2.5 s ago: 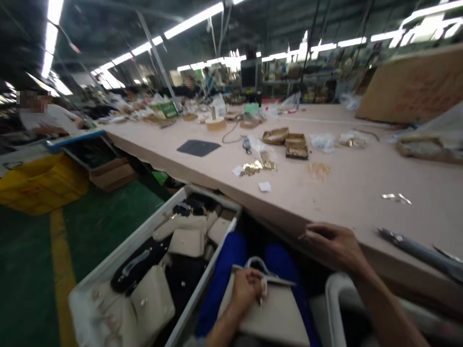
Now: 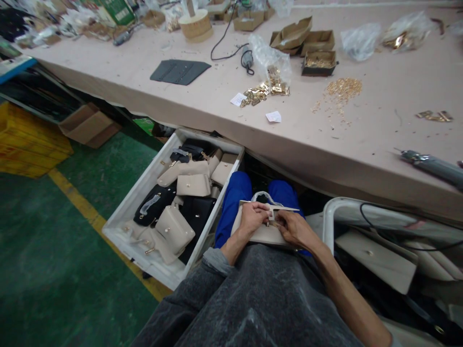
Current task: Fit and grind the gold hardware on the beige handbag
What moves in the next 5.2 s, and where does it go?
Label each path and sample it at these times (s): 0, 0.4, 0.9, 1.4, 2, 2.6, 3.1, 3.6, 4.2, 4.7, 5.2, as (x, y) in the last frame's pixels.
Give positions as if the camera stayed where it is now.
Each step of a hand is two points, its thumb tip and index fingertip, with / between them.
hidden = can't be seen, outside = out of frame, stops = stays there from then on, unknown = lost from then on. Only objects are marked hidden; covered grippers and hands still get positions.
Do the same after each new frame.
gold clasp piece: (271, 220) (271, 219) (268, 218) (269, 219) (274, 216) (275, 212) stops
left hand: (272, 214)/(268, 211) (272, 214)/(267, 211) (268, 215)/(267, 211) (269, 210)/(266, 210) (270, 213)/(276, 211) (273, 211)/(277, 213) (278, 208)/(280, 206) (277, 207)/(277, 207) (278, 206)/(276, 207) (273, 206)/(276, 209) (274, 206)/(276, 212)
right hand: (281, 226)/(277, 224) (279, 211)/(278, 208) (269, 211)/(269, 211) (271, 213)/(270, 208) (274, 211)/(275, 207) (277, 205)/(276, 208) (277, 200)/(277, 204) (276, 200)/(277, 204) (277, 204)/(275, 205) (276, 206)/(276, 208) (273, 203)/(274, 207)

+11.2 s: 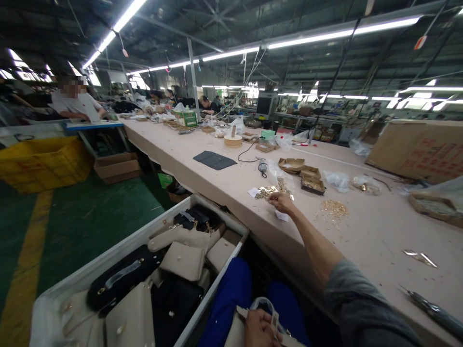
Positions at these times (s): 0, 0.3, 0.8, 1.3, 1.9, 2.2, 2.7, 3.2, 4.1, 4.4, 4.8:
beige handbag: (264, 334) outside outside outside outside outside outside stops
small gold plate: hidden (286, 266) (289, 327) (286, 326) (283, 323) (282, 323) (281, 325) stops
left hand: (278, 329)/(268, 321) (281, 331)/(276, 327) (287, 332)/(286, 330) (287, 331)/(288, 329) (285, 333)/(289, 330) (284, 333)/(289, 329) (283, 334)/(287, 327) stops
right hand: (269, 204)/(270, 206) (288, 268)/(287, 264) (296, 322)/(296, 323) (290, 321)/(286, 321) (286, 316)/(285, 318) (285, 316)/(283, 318) (284, 317)/(282, 317) (286, 323)/(281, 319) (285, 324)/(279, 323) stops

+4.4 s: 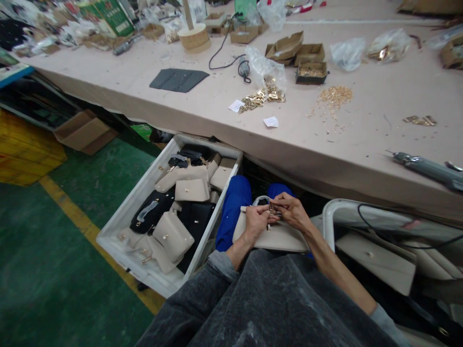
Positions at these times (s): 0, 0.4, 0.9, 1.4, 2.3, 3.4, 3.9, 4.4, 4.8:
beige handbag: (271, 234) (271, 234) (273, 231) (275, 228) (274, 228) (276, 222) stops
gray corded rotary tool: (430, 169) (430, 169) (430, 169) (430, 169) (433, 149) (392, 131) (385, 128) stops
left hand: (273, 212)/(276, 206) (273, 211)/(276, 207) (274, 207)/(274, 209) (277, 206)/(273, 208) stops
right hand: (272, 204)/(270, 206) (272, 205)/(269, 205) (271, 203)/(270, 203) (358, 175)/(356, 173) (436, 135)/outside (413, 107)/(402, 119) (403, 104)/(393, 117) (404, 103)/(391, 117) (408, 105)/(394, 118)

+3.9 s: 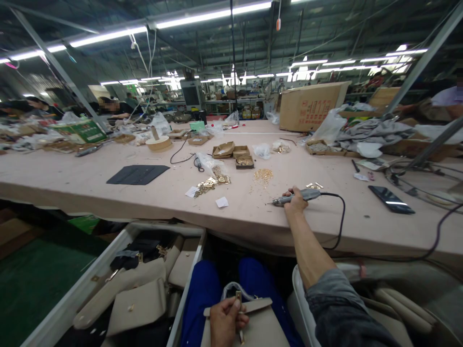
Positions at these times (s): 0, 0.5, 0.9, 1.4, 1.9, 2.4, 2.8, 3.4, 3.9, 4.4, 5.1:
beige handbag: (246, 329) (246, 329) (246, 329) (247, 331) (247, 333) (247, 334) (247, 335) (246, 339) outside outside outside
gray corded rotary tool: (297, 198) (296, 197) (297, 197) (297, 199) (298, 199) (298, 200) (298, 200) (302, 201) (278, 262) (261, 275) (251, 276)
small gold plate: (239, 295) (239, 295) (238, 295) (238, 295) (238, 295) (238, 295) (238, 296) (238, 297) (238, 306) stops
left hand: (241, 297)/(243, 301) (241, 297)/(243, 302) (240, 297)/(242, 302) (241, 297)/(243, 302) (241, 297)/(243, 303) (242, 297)/(243, 304) (241, 297)/(243, 303) (241, 297)/(243, 302) (242, 304)/(245, 308) stops
right hand: (296, 184)/(296, 191) (296, 184)/(296, 191) (298, 184)/(297, 192) (298, 185)/(298, 192) (298, 186)/(297, 192) (298, 185)/(297, 192) (297, 186)/(297, 193) (300, 187)/(301, 193) (263, 251)/(269, 252) (242, 269)/(246, 270) (230, 275)/(234, 276)

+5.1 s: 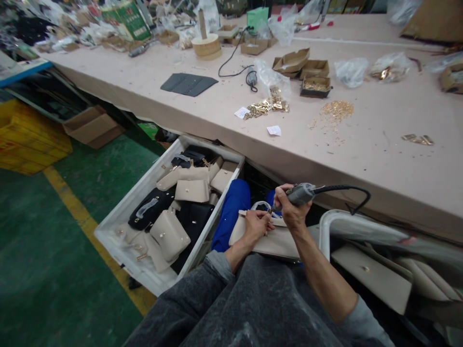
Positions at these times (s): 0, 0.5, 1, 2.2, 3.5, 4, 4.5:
beige handbag: (266, 237) (265, 237) (266, 238) (269, 230) (271, 228) (270, 228) (270, 233)
gray corded rotary tool: (295, 197) (292, 196) (305, 200) (399, 146) (393, 150) (394, 149) (371, 178)
right hand: (278, 188)/(279, 191) (276, 188)/(278, 191) (291, 186)/(292, 191) (405, 130)/(406, 140) (400, 136)/(400, 145) (401, 135)/(402, 144) (363, 163)/(365, 170)

